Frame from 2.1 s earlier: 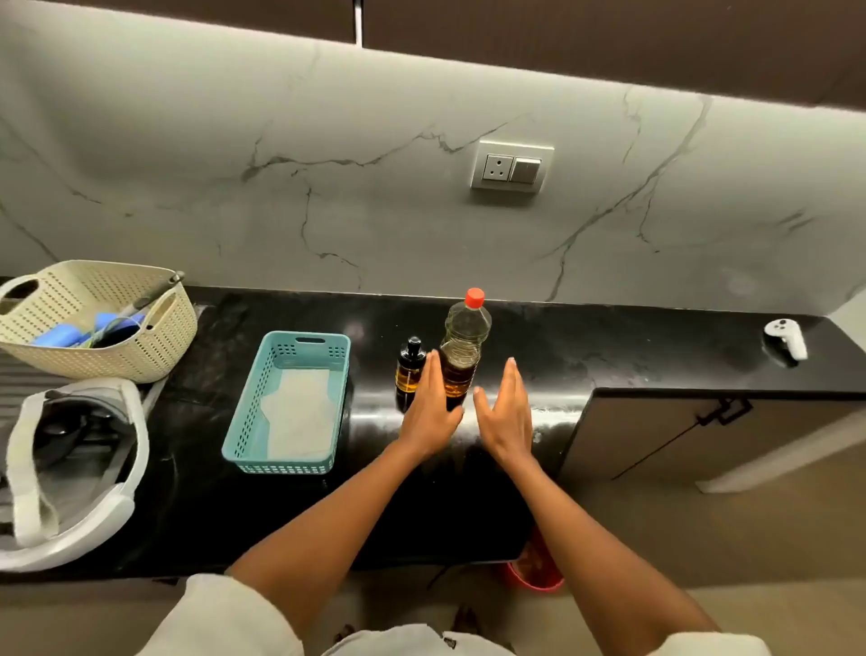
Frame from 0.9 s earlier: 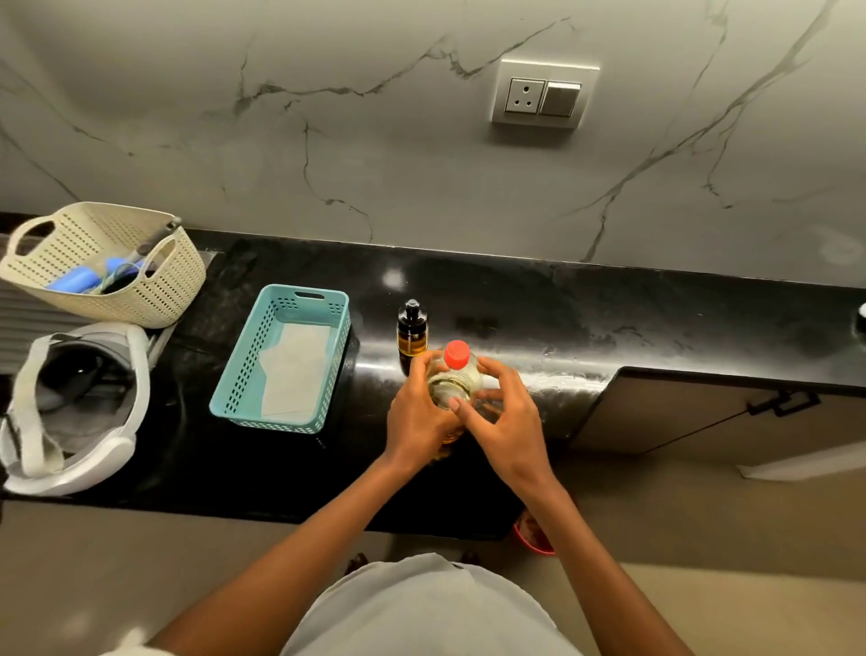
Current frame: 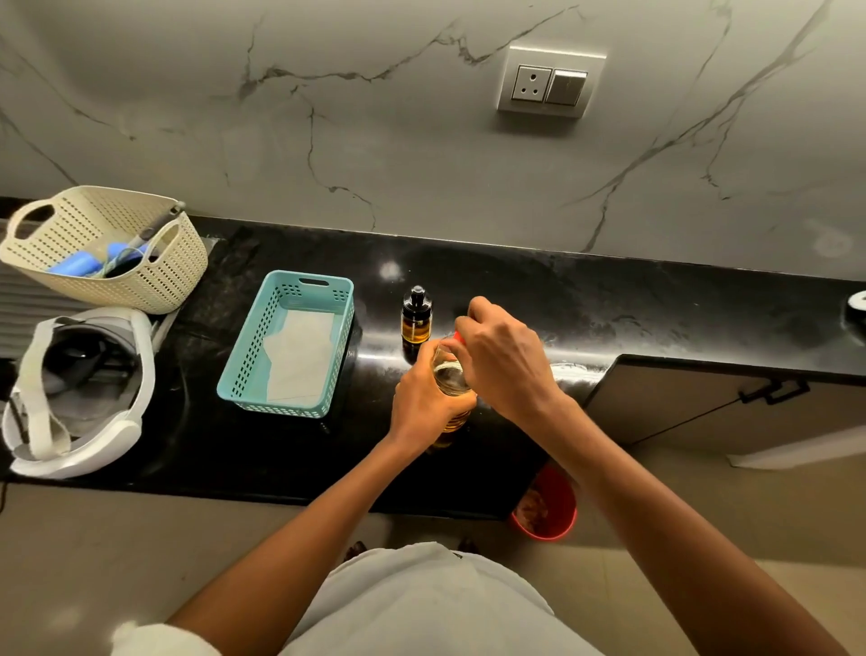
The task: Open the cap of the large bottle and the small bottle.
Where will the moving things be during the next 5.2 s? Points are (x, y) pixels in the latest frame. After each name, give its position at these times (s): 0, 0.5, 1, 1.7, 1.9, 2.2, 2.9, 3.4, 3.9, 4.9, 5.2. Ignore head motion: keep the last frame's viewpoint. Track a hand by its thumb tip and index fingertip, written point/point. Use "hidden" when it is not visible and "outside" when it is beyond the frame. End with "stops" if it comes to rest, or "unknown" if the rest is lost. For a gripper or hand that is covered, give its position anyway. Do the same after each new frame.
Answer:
red bottle cap: (459, 337) (463, 335) (463, 334) (458, 342) (457, 344) (473, 357) (511, 389) (481, 436) stops
small glass oil bottle: (415, 325) (415, 325) (415, 325) (415, 325) (415, 325) (415, 325) (415, 325) (415, 325) (415, 325) (416, 319) (401, 337)
black spout cap: (417, 299) (417, 299) (417, 299) (417, 299) (417, 299) (417, 299) (417, 299) (417, 299) (417, 299) (416, 300) (400, 321)
left hand: (482, 396)/(455, 349) (484, 395)/(456, 343) (484, 397)/(456, 342) (484, 397)/(456, 345) (483, 397)/(455, 347) (483, 397)/(456, 341) (483, 394)/(452, 345) (483, 396)/(452, 347) (485, 398)/(452, 347) (435, 330)/(414, 311) (420, 353)/(401, 332)
right hand: (451, 342)/(467, 340) (450, 343)/(468, 334) (448, 338)/(467, 326) (463, 338)/(462, 333) (447, 346)/(450, 322) (448, 333)/(464, 332) (498, 386)/(510, 391) (484, 441)/(490, 428) (475, 421)/(492, 398) (450, 417)/(481, 381) (448, 422)/(480, 386)

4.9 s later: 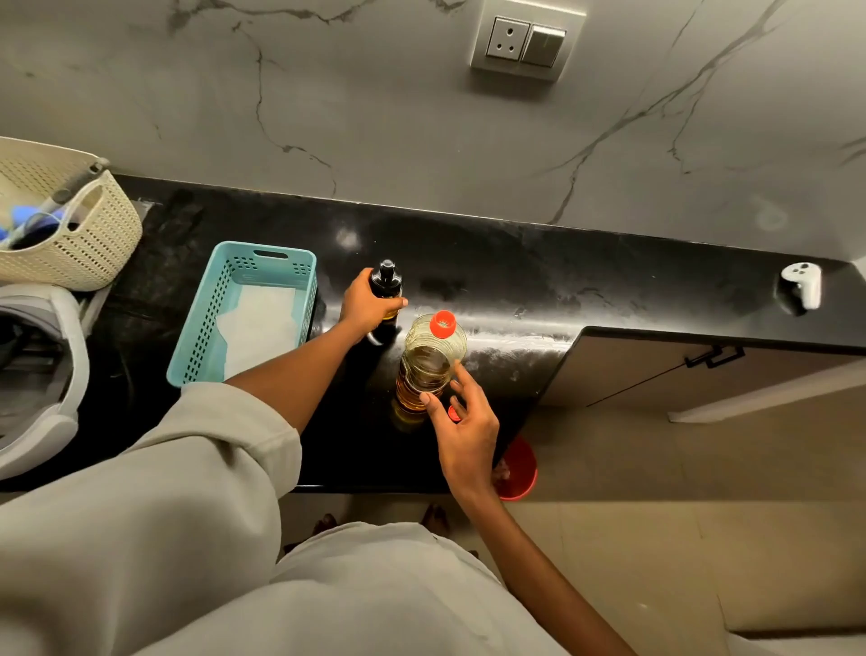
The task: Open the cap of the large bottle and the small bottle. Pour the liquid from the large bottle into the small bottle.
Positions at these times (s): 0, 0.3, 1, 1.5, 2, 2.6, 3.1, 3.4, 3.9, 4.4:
small glass oil bottle: (386, 293) (370, 314) (354, 407) (347, 411) (349, 409) (358, 403) stops
black spout cap: (386, 275) (370, 298) (352, 399) (339, 407) (343, 404) (445, 449) (441, 448) (441, 437) stops
left hand: (407, 306)/(384, 286) (392, 331)/(371, 308) (383, 421)/(359, 392) (365, 413)/(360, 395) (375, 415)/(364, 394) (385, 418)/(363, 391) stops
right hand: (427, 397)/(458, 360) (425, 402)/(457, 364) (397, 429)/(428, 396) (355, 396)/(355, 393) (359, 390)/(362, 391) (440, 447)/(457, 446) (439, 455)/(453, 454) (447, 442)/(462, 435) (399, 378)/(455, 334) (401, 356)/(433, 338)

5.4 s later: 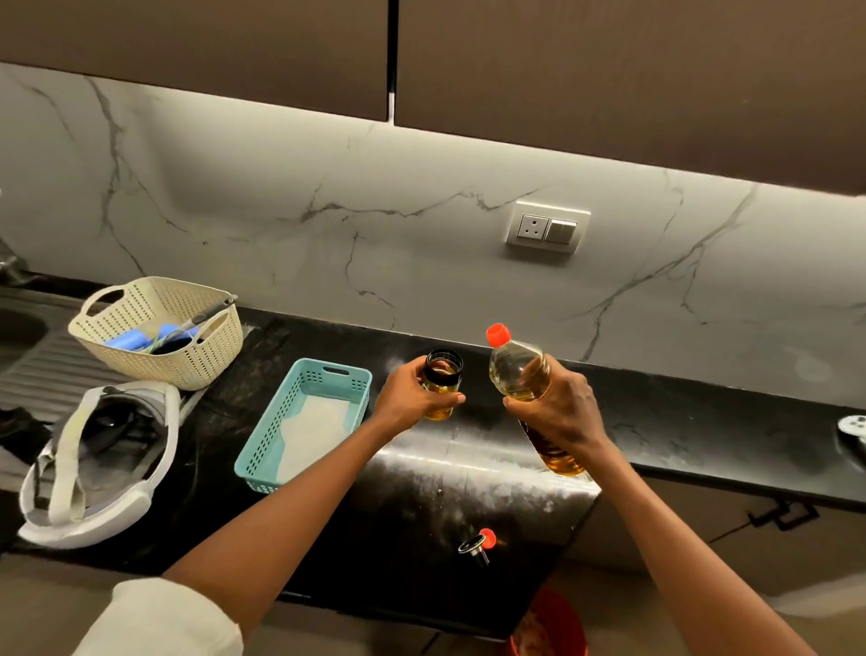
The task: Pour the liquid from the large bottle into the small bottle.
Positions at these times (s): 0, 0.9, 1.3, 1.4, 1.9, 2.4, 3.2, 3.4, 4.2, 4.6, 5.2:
large clear oil bottle: (536, 403) (545, 372) (547, 368) (547, 367) (546, 370) (552, 370) (516, 402) (515, 425) (505, 444) (496, 449) (493, 456)
small glass oil bottle: (440, 385) (440, 379) (436, 381) (436, 383) (437, 384) (438, 386) (435, 393) (438, 398) (428, 424) (407, 468) (402, 481)
left hand: (463, 400)/(445, 369) (461, 393)/(441, 362) (459, 394)/(437, 364) (458, 396)/(437, 366) (456, 398)/(437, 368) (457, 400)/(438, 368) (455, 411)/(438, 379) (458, 417)/(444, 383) (450, 443)/(431, 412) (429, 490)/(409, 459) (424, 504)/(403, 471)
right hand: (505, 398)/(527, 363) (511, 387)/(527, 356) (509, 380)/(522, 352) (506, 381)/(520, 351) (501, 383)/(519, 355) (507, 384)/(521, 351) (496, 422)/(512, 387) (488, 436)/(503, 404) (479, 441)/(503, 413) (476, 444)/(500, 423) (475, 450)/(501, 432)

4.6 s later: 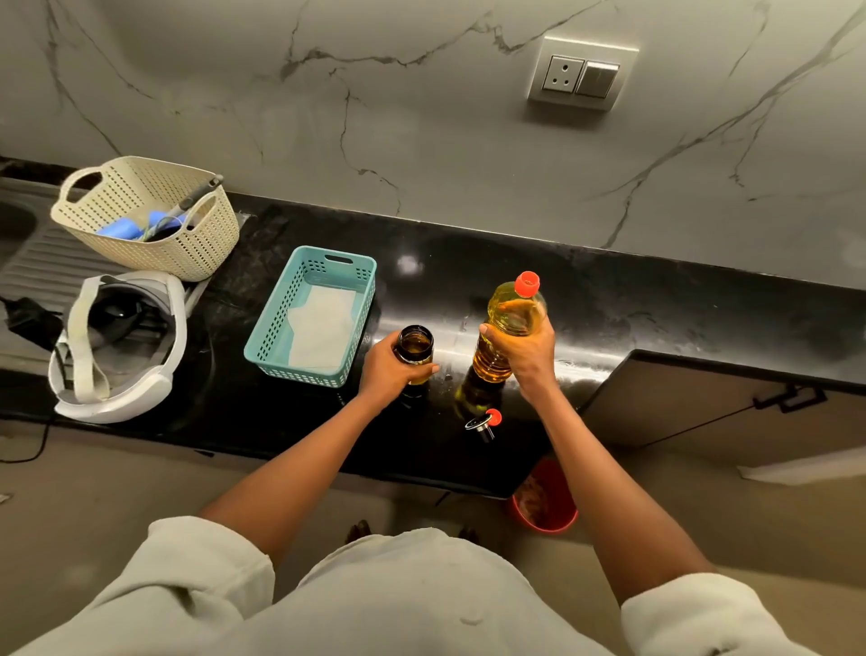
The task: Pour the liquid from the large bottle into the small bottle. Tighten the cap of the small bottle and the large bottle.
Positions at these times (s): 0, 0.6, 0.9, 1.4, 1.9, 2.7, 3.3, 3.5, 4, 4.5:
small glass oil bottle: (414, 354) (410, 359) (411, 360) (410, 359) (414, 361) (401, 364) (390, 365) (391, 365) (401, 372) (418, 362)
black spout cap: (480, 425) (480, 425) (480, 425) (480, 425) (482, 426) (425, 349) (403, 356) (401, 355) (409, 355) (415, 352)
left hand: (436, 374)/(416, 346) (431, 387)/(411, 357) (430, 389)/(411, 358) (431, 389)/(412, 358) (431, 390)/(413, 359) (429, 389)/(412, 360) (424, 386)/(411, 363) (424, 386)/(411, 363) (424, 409)/(389, 362) (456, 446)/(438, 401)
right hand: (484, 330)/(510, 310) (483, 336)/(511, 318) (483, 336)/(510, 317) (485, 383)/(530, 353) (472, 438)/(493, 428) (427, 358)/(427, 338) (413, 357)/(411, 345) (414, 357)/(411, 344) (465, 392)/(473, 357) (484, 423)/(488, 394)

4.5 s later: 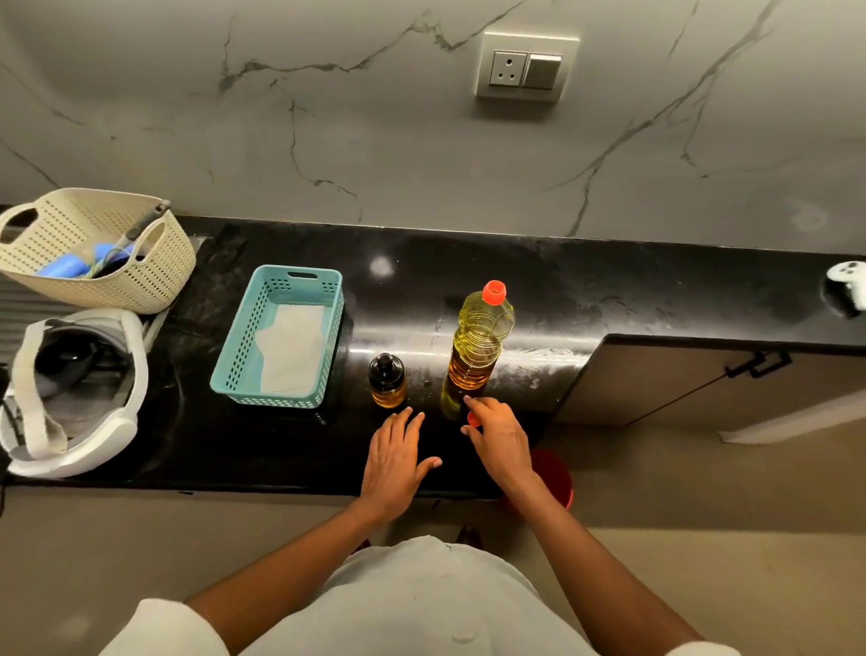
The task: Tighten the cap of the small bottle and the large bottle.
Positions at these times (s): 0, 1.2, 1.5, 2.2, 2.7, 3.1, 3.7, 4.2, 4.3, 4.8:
large clear oil bottle: (478, 341) (480, 347) (478, 349) (468, 360) stops
red bottle cap: (474, 419) (523, 268) (497, 281) (478, 303) (476, 306) stops
left hand: (440, 453)/(418, 410) (528, 325)/(495, 278) (524, 321)/(507, 301) (513, 326)/(486, 313) (518, 331)/(503, 309) (509, 333)/(486, 310) (507, 334)/(489, 318) (504, 335)/(482, 311) (504, 334)/(481, 309) (503, 332)/(479, 322)
right hand: (467, 427)/(468, 396) (513, 278)/(527, 260) (496, 284)/(489, 259) (478, 309)/(464, 293) (468, 313)/(455, 283) (463, 300)/(462, 289) (466, 305)/(467, 294) (464, 296)/(467, 294) (463, 303)/(463, 297) (475, 307)/(474, 305)

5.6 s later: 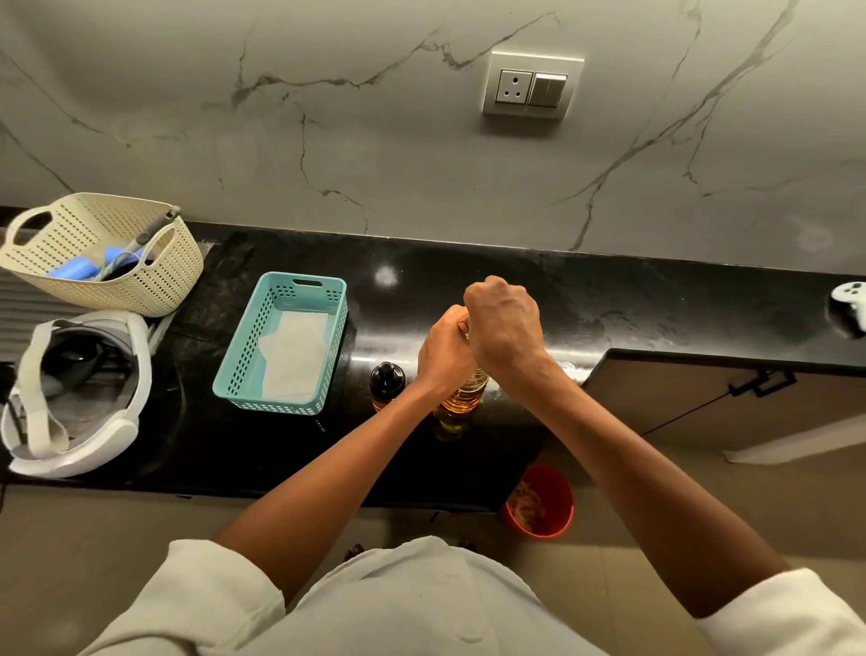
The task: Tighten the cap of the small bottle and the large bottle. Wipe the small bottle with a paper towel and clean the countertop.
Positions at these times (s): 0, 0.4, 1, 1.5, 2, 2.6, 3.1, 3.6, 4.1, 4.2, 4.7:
large clear oil bottle: (463, 379) (467, 366) (467, 365) (467, 365) (469, 364) (522, 309) (547, 293) (551, 298) (547, 304) stops
red bottle cap: (479, 316) (481, 314) (481, 316) (482, 316) (483, 314) (555, 257) (578, 237) stops
small glass oil bottle: (387, 388) (387, 388) (387, 388) (387, 388) (384, 380) (377, 322) (381, 300) stops
black spout cap: (387, 375) (387, 375) (387, 375) (387, 375) (388, 371) (378, 308) (379, 281) stops
left hand: (482, 326)/(478, 333) (499, 372)/(465, 325) (461, 421)/(437, 376) (404, 427)/(357, 394) (413, 395)/(386, 369) (402, 334)/(378, 313) (398, 309)/(378, 291) (395, 311)/(373, 292) (411, 379)/(385, 350) (405, 413)/(388, 379) (358, 471)/(331, 428)
right hand: (472, 315)/(474, 309) (489, 329)/(504, 311) (452, 417)/(491, 380) (436, 400)/(477, 370) (440, 378)/(478, 367) (494, 318)/(530, 314) (522, 299)/(560, 299) (525, 305)/(562, 304) (508, 362)/(543, 356) (475, 397)/(503, 377) (337, 404)/(343, 378)

